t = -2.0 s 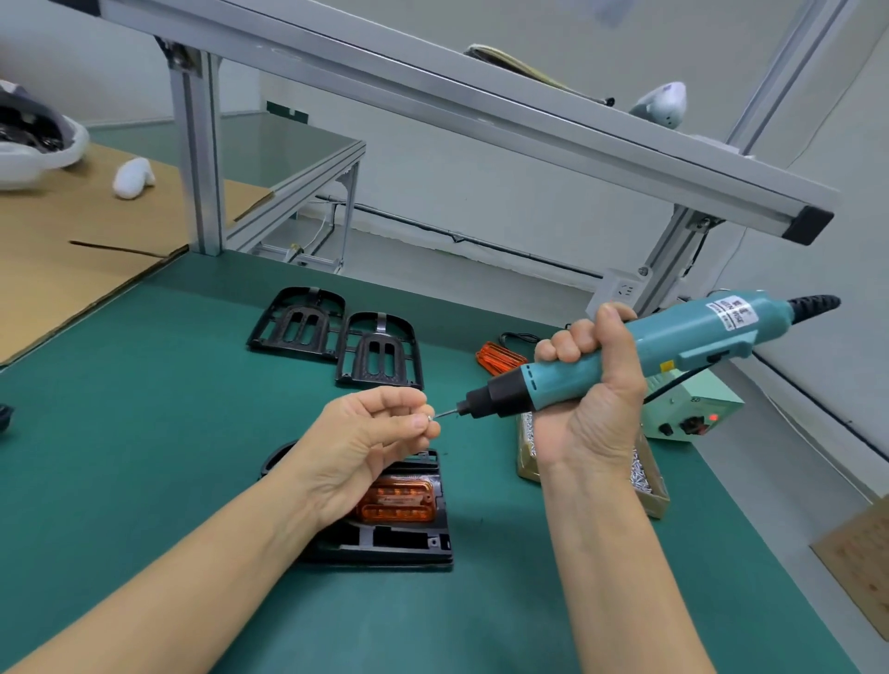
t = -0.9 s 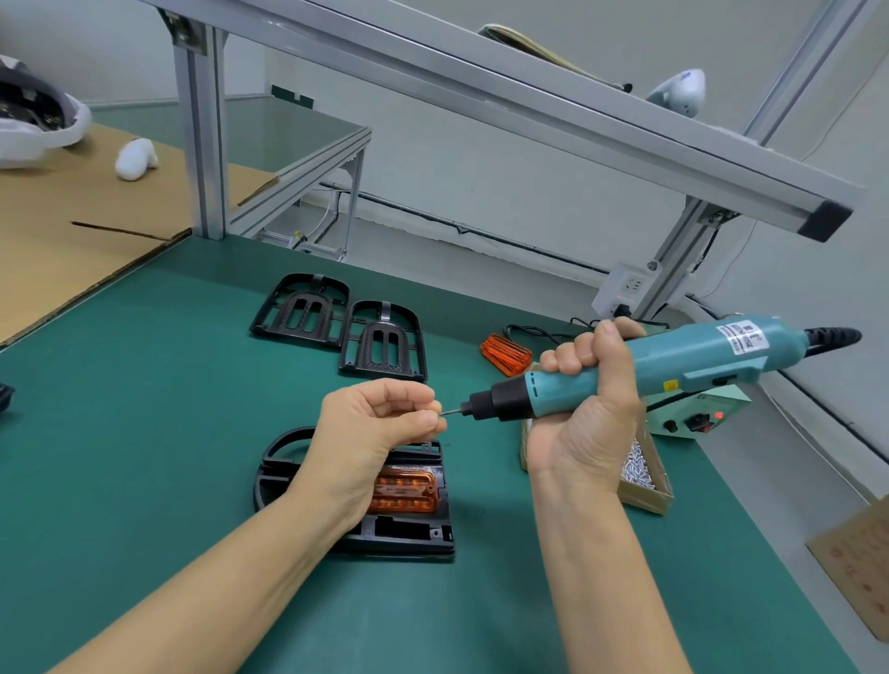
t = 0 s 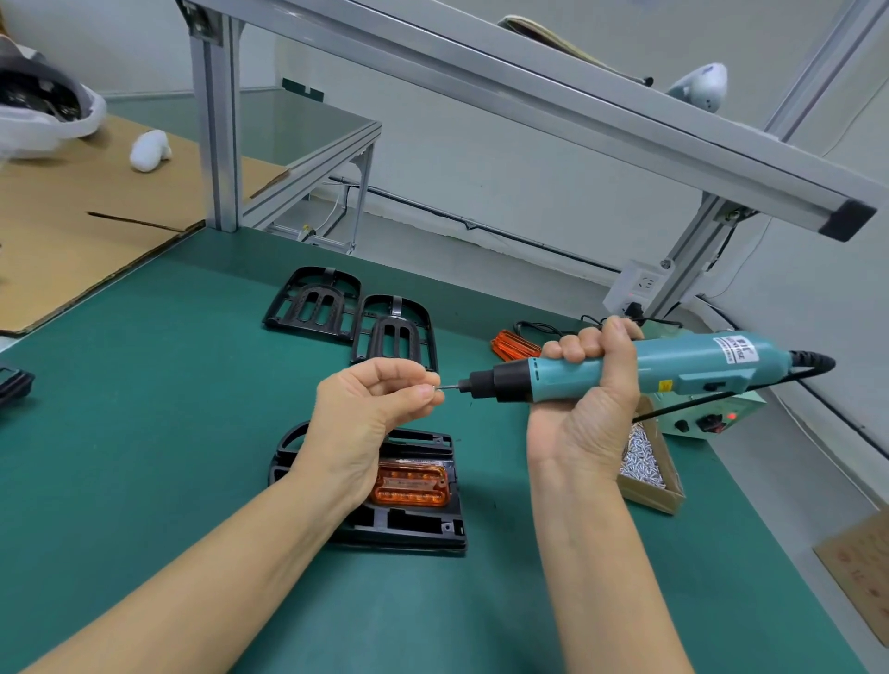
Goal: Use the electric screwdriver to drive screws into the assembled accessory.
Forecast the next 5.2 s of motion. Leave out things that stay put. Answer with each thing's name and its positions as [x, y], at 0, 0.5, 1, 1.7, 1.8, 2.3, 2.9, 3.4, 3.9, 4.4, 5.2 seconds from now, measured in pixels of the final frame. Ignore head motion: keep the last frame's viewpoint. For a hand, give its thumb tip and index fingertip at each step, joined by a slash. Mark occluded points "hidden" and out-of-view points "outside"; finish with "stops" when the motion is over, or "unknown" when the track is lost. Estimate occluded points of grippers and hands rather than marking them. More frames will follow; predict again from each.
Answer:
teal electric screwdriver: [646, 370] [644, 373] [625, 365] [592, 360] [586, 356] [537, 327] [544, 333] [548, 342] [574, 351] [801, 359] [807, 416]
black base with orange reflector fitted: [385, 489] [385, 489] [385, 489] [391, 493] [390, 494] [391, 492] [390, 493] [390, 490] [402, 493] [424, 507] [401, 481]
small silver screw: [438, 388] [442, 393] [441, 436] [451, 477] [450, 476] hidden hidden hidden hidden hidden hidden
left hand: [434, 397]/[428, 375] [442, 404]/[437, 372] [434, 462]/[434, 422] [444, 536]/[445, 478] [444, 536]/[445, 478] [444, 535]/[445, 478] [446, 533]/[447, 479] [447, 535]/[445, 481] [456, 541]/[456, 485] [486, 499]/[476, 453] [561, 422]/[565, 427]
right hand: [594, 316]/[619, 326] [599, 319]/[618, 333] [570, 332]/[597, 333] [524, 349]/[542, 338] [520, 349]/[537, 337] [463, 345]/[474, 320] [470, 351]/[490, 328] [464, 382]/[482, 361] [498, 358]/[513, 345] [723, 313]/[746, 330] [731, 373]/[755, 387]

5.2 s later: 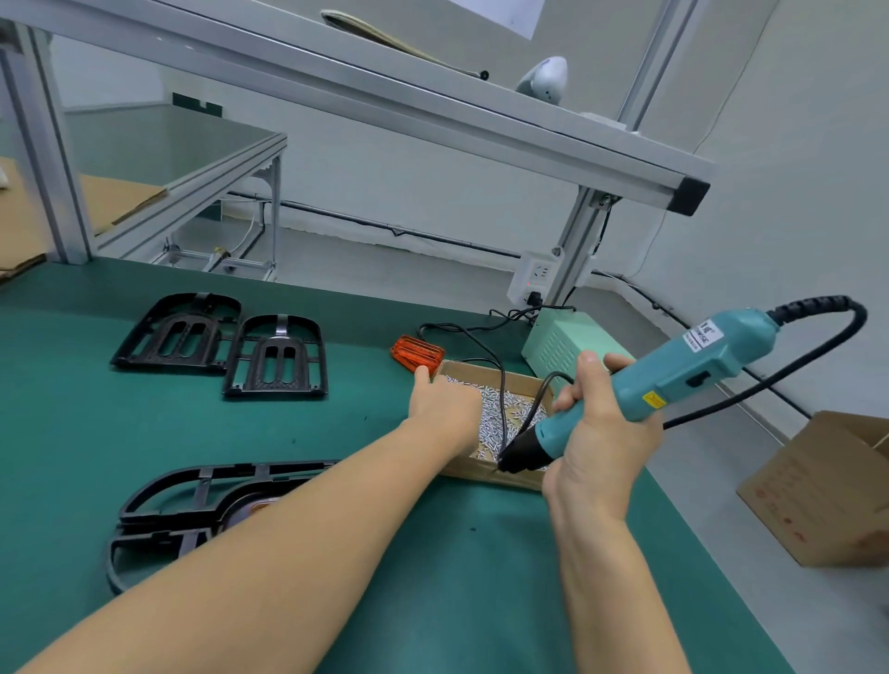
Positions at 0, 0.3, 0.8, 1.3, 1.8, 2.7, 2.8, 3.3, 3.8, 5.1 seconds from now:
teal electric screwdriver: [650, 385] [640, 392] [652, 390] [576, 352] [538, 343] [421, 373] [396, 373] [341, 367] [273, 345] [429, 469]
black base with orange reflector fitted: [229, 517] [229, 517] [229, 517] [229, 517] [229, 517] [229, 517] [226, 543] [217, 545] [210, 546] [234, 536]
small silver screw: hidden hidden hidden [348, 433] [318, 437] [254, 504] [245, 514] hidden hidden hidden
left hand: [459, 422]/[460, 427] [471, 431]/[469, 430] [458, 418]/[457, 417] [341, 451]/[353, 430] [312, 457]/[327, 437] [255, 581]/[270, 437] [257, 596]/[264, 444] [258, 593]/[263, 454] [252, 598]/[264, 465] [256, 601]/[269, 440]
right hand: [585, 353]/[605, 363] [575, 360]/[596, 370] [578, 360]/[603, 367] [522, 304]/[542, 321] [484, 299]/[504, 309] [380, 352]/[402, 344] [350, 362]/[372, 350] [301, 369]/[321, 355] [244, 370]/[255, 341] [404, 466]/[437, 473]

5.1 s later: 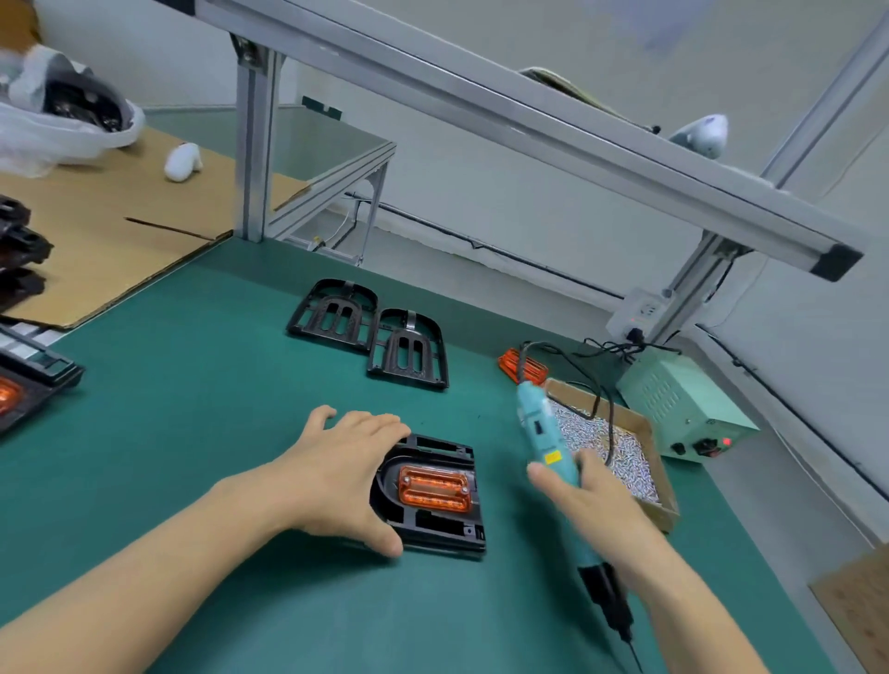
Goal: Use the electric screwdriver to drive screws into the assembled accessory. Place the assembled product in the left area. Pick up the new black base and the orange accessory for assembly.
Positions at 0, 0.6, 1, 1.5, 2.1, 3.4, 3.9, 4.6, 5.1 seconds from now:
teal electric screwdriver: [558, 472] [503, 472] [517, 455] stops
black base with orange reflector fitted: [403, 489] [357, 475] [268, 457] outside outside outside hidden hidden hidden
black plastic base: [408, 349] [408, 349] [408, 349] [408, 349] [408, 349] [408, 349] [407, 331] [389, 315] [437, 339]
left hand: [405, 548]/[415, 417] [335, 529]/[390, 386] [211, 513]/[297, 341] outside outside [325, 351]/[326, 304] [345, 348]/[354, 321] [385, 331]/[344, 260] [409, 325]/[407, 315]
right hand: [528, 466]/[554, 478] [483, 469]/[514, 447] [311, 417]/[288, 366] [52, 280]/[40, 235] outside [353, 322]/[394, 289] [358, 350]/[415, 326] [390, 345]/[391, 299] [479, 322]/[428, 328]

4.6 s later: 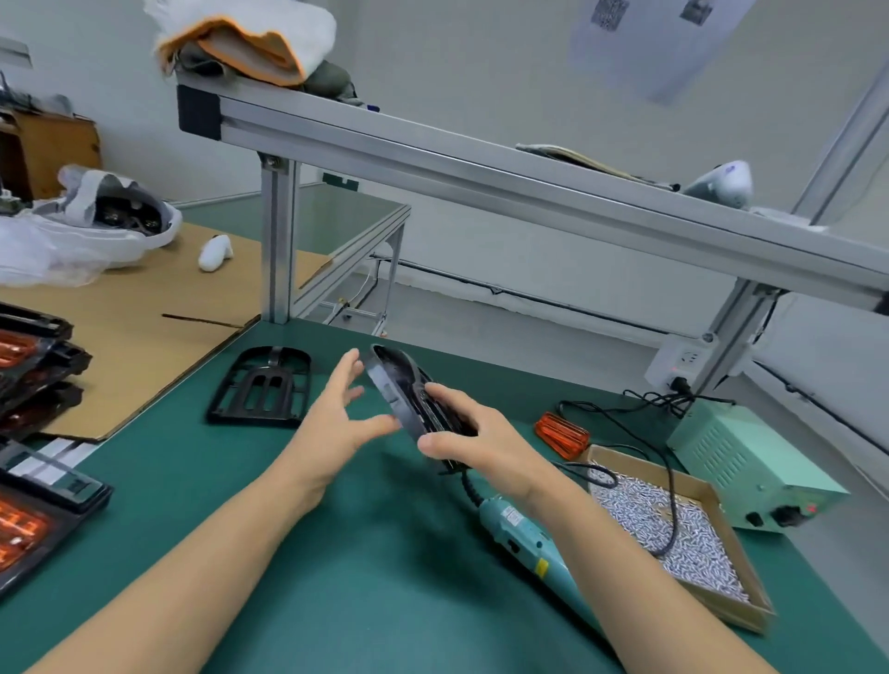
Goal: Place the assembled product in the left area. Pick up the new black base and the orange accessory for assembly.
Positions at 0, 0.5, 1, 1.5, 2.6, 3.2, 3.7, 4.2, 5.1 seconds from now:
teal electric screwdriver: [549, 567] [549, 567] [549, 567] [549, 567] [549, 567] [549, 567] [549, 567] [549, 567] [573, 597]
black plastic base: [417, 406] [469, 427] [457, 481] [403, 539] [413, 599] [413, 599] [413, 599] [400, 604] [414, 599]
orange reflector accessory: [560, 436] [560, 436] [560, 436] [558, 437] [507, 458] [496, 485] [471, 527] [431, 572] [437, 578]
left hand: [413, 420]/[367, 346] [439, 412]/[435, 396] [426, 440]/[406, 430] [348, 498]/[348, 495] [477, 454]/[479, 419] [473, 488]/[476, 459] [393, 516]/[405, 481] [381, 559]/[412, 529] [437, 562]/[444, 539]
right hand: [420, 444]/[417, 384] [514, 412]/[459, 417] [497, 449]/[477, 427] [569, 430]/[569, 405] [507, 458]/[494, 446] [512, 469]/[478, 466] [468, 507]/[463, 519] [428, 545]/[418, 541] [539, 596]/[546, 532]

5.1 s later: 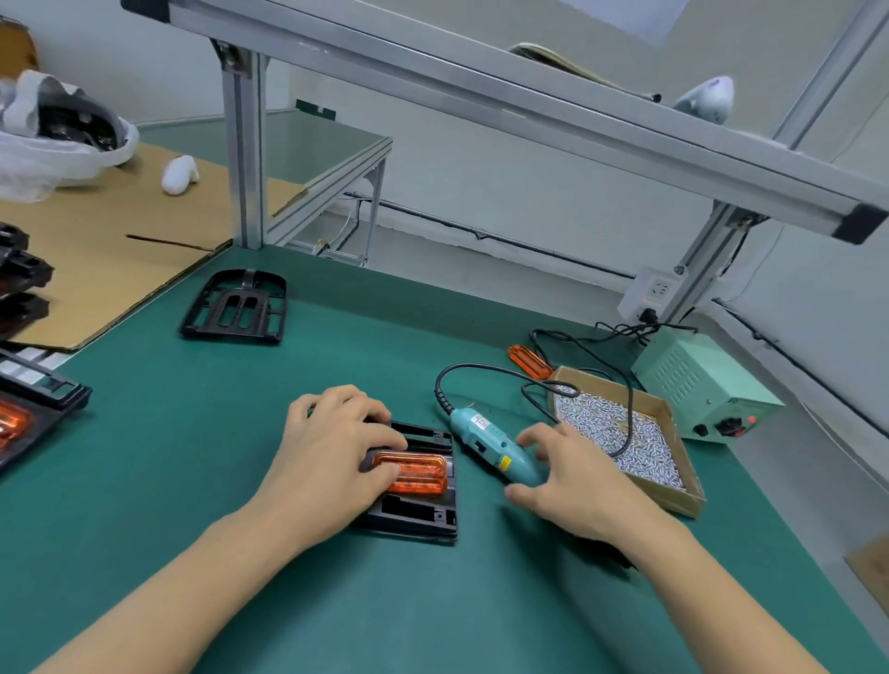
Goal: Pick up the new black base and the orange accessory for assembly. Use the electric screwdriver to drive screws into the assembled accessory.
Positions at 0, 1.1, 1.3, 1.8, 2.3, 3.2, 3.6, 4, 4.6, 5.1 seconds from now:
teal electric screwdriver: [528, 475] [531, 479] [531, 479] [530, 477] [527, 473] [471, 424] [471, 424] [471, 424] [471, 424] [543, 457]
black plastic base: [386, 484] [389, 488] [389, 489] [398, 487] [404, 492] [387, 490] [386, 491] [393, 491] [393, 487] [404, 489]
orange reflector accessory: [410, 472] [432, 483] [432, 485] [442, 470] [444, 490] [418, 467] [415, 485] [420, 484] [463, 484] [463, 484]
left hand: [408, 454]/[415, 436] [456, 491]/[445, 469] [452, 495]/[457, 473] [450, 487]/[463, 465] [454, 506]/[480, 464] [384, 538]/[405, 402] [385, 537]/[408, 417] [383, 541]/[409, 426] [387, 532]/[412, 426] [393, 533]/[416, 429]
right hand: [501, 485]/[511, 436] [521, 493]/[517, 453] [521, 492]/[517, 452] [517, 492]/[516, 448] [502, 481]/[514, 431] [440, 492]/[433, 460] [435, 501]/[422, 474] [446, 502]/[431, 467] [477, 468]/[443, 445] [536, 494]/[518, 432]

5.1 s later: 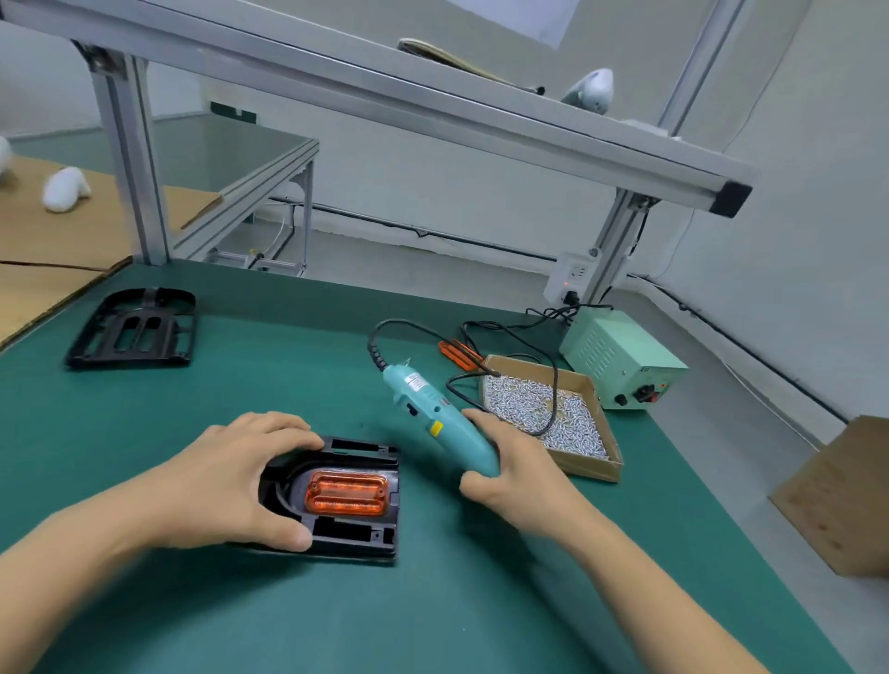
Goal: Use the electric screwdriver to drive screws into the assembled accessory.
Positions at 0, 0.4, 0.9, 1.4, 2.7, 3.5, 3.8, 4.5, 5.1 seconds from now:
teal electric screwdriver: [465, 445] [764, 357] [724, 404] [699, 408] [637, 330] [631, 330] [624, 332] [618, 345] [553, 359]
black plastic base: [317, 497] [322, 479] [322, 479] [322, 479] [322, 479] [322, 479] [322, 479] [322, 479] [325, 490]
orange reflector accessory: [346, 493] [346, 493] [346, 493] [346, 493] [346, 493] [346, 493] [346, 493] [346, 493] [375, 488]
small silver screw: hidden hidden hidden hidden [401, 402] [402, 403] [399, 406] [401, 410] [402, 466]
left hand: [309, 544]/[337, 434] [439, 428]/[437, 404] [508, 411]/[509, 417] [507, 414]/[511, 427] [402, 412]/[408, 401] [401, 411]/[407, 400] [399, 415]/[408, 404] [398, 420]/[412, 410] [403, 553]/[411, 489]
right hand: [461, 482]/[441, 424] [686, 347]/[722, 308] [667, 380]/[682, 367] [641, 385]/[660, 374] [584, 290]/[605, 287] [569, 292]/[592, 287] [557, 300]/[580, 290] [560, 310]/[581, 304] [494, 351]/[510, 339]

